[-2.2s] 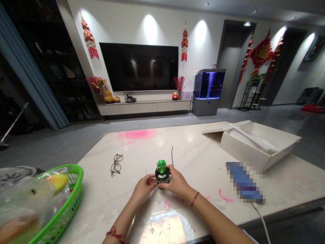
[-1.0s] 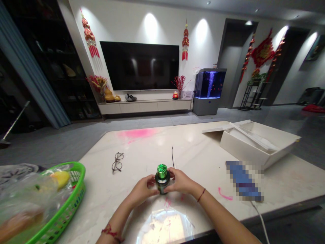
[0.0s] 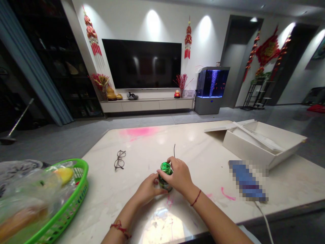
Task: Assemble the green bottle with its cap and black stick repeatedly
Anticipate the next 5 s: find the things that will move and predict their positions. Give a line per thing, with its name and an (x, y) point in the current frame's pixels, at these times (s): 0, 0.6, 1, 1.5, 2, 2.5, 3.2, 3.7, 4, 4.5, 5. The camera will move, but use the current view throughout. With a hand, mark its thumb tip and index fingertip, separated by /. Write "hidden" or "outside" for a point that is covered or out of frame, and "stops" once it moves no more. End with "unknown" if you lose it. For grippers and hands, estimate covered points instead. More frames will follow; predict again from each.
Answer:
right hand: (160, 171)/(167, 165) (162, 173)/(162, 166) (160, 179)/(157, 164) (160, 172)/(167, 162) (164, 175)/(163, 163) (162, 171)/(167, 166) (160, 175)/(161, 164) (164, 174)/(161, 160) (163, 176)/(164, 159) (166, 176)/(169, 161) (166, 179)/(167, 168)

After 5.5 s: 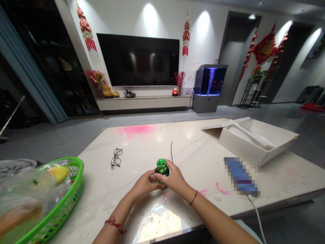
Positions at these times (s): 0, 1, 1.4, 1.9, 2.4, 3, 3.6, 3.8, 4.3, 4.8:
shiny green cap: (161, 165) (162, 165) (162, 166) (161, 166) (161, 166) (162, 166) (165, 158) (170, 155) (178, 155) (179, 165)
right hand: (156, 175)/(159, 164) (161, 178)/(160, 166) (157, 177)/(158, 169) (159, 175)/(160, 165) (157, 173)/(159, 166) (161, 174)/(161, 161) (163, 164)/(165, 153) (167, 161)/(170, 150) (176, 160)/(177, 151) (179, 170)/(177, 162)

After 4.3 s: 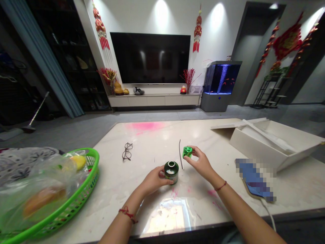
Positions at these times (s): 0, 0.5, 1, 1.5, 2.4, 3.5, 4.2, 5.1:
shiny green cap: (187, 152) (189, 162) (192, 169) (192, 170) (194, 170) hidden (193, 175) (193, 175)
short white stick: hidden hidden hidden hidden hidden hidden (179, 162) (177, 147)
right hand: (185, 157)/(186, 148) (188, 167)/(186, 159) (193, 174)/(192, 167) (195, 174)/(190, 168) (195, 175)/(193, 168) (183, 162)/(185, 164) (183, 162)/(183, 162) (184, 144)/(185, 145)

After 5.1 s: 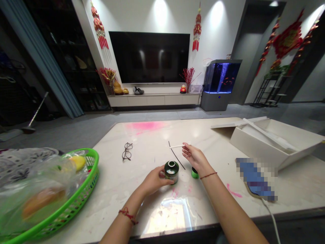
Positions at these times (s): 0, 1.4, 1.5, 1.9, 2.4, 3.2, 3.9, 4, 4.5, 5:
short white stick: (177, 146) (172, 159) (172, 159) (173, 157) (172, 156) hidden hidden hidden hidden hidden
left hand: (174, 183)/(172, 172) (174, 183)/(172, 169) (174, 183)/(173, 169) (176, 177)/(171, 165) (176, 175)/(169, 157) (169, 163)/(167, 159) stops
right hand: (185, 144)/(185, 145) (173, 155)/(169, 153) (173, 155)/(169, 153) (173, 153)/(169, 152) (173, 155)/(171, 151) (173, 156)/(171, 157) (186, 155)/(185, 156) (184, 160)/(185, 161) (187, 163)/(185, 165) (185, 166)/(182, 166)

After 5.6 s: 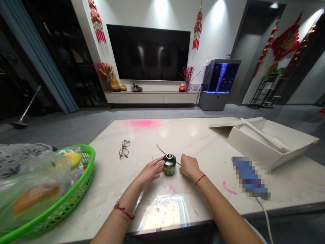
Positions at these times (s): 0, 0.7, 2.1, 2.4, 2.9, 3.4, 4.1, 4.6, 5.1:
thin black stick: (167, 155) (178, 142) (184, 136) (191, 135) (188, 138) (189, 140) (191, 141) (183, 143) (173, 148)
right hand: (186, 167)/(182, 163) (190, 139)/(194, 137) (198, 131)/(199, 130) (214, 123)/(211, 123) (206, 124)/(203, 123) (207, 123)/(204, 123) (209, 124)/(206, 124) (191, 131)/(188, 130) (171, 144)/(167, 146)

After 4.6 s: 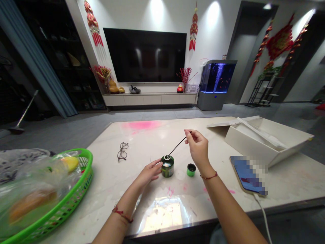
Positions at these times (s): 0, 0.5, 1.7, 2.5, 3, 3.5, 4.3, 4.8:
dark green glass bottle: (167, 167) (167, 167) (167, 167) (168, 167) (167, 165) (164, 164) (162, 150) (162, 147)
thin black stick: (178, 145) (169, 150) (159, 154) (158, 153) (158, 152) (157, 150) (157, 137) (158, 135)
left hand: (163, 162)/(163, 159) (163, 162)/(162, 159) (163, 162)/(162, 159) (163, 162)/(162, 159) (163, 162)/(163, 159) (158, 158)/(160, 160) (151, 154)/(154, 158) (150, 157)/(153, 160)
right hand: (187, 132)/(184, 131) (167, 146)/(164, 148) (169, 154)/(164, 154) (167, 172)/(167, 155) (164, 172)/(166, 156) (161, 169)/(167, 154) (159, 155)/(164, 142) (159, 153)/(164, 137)

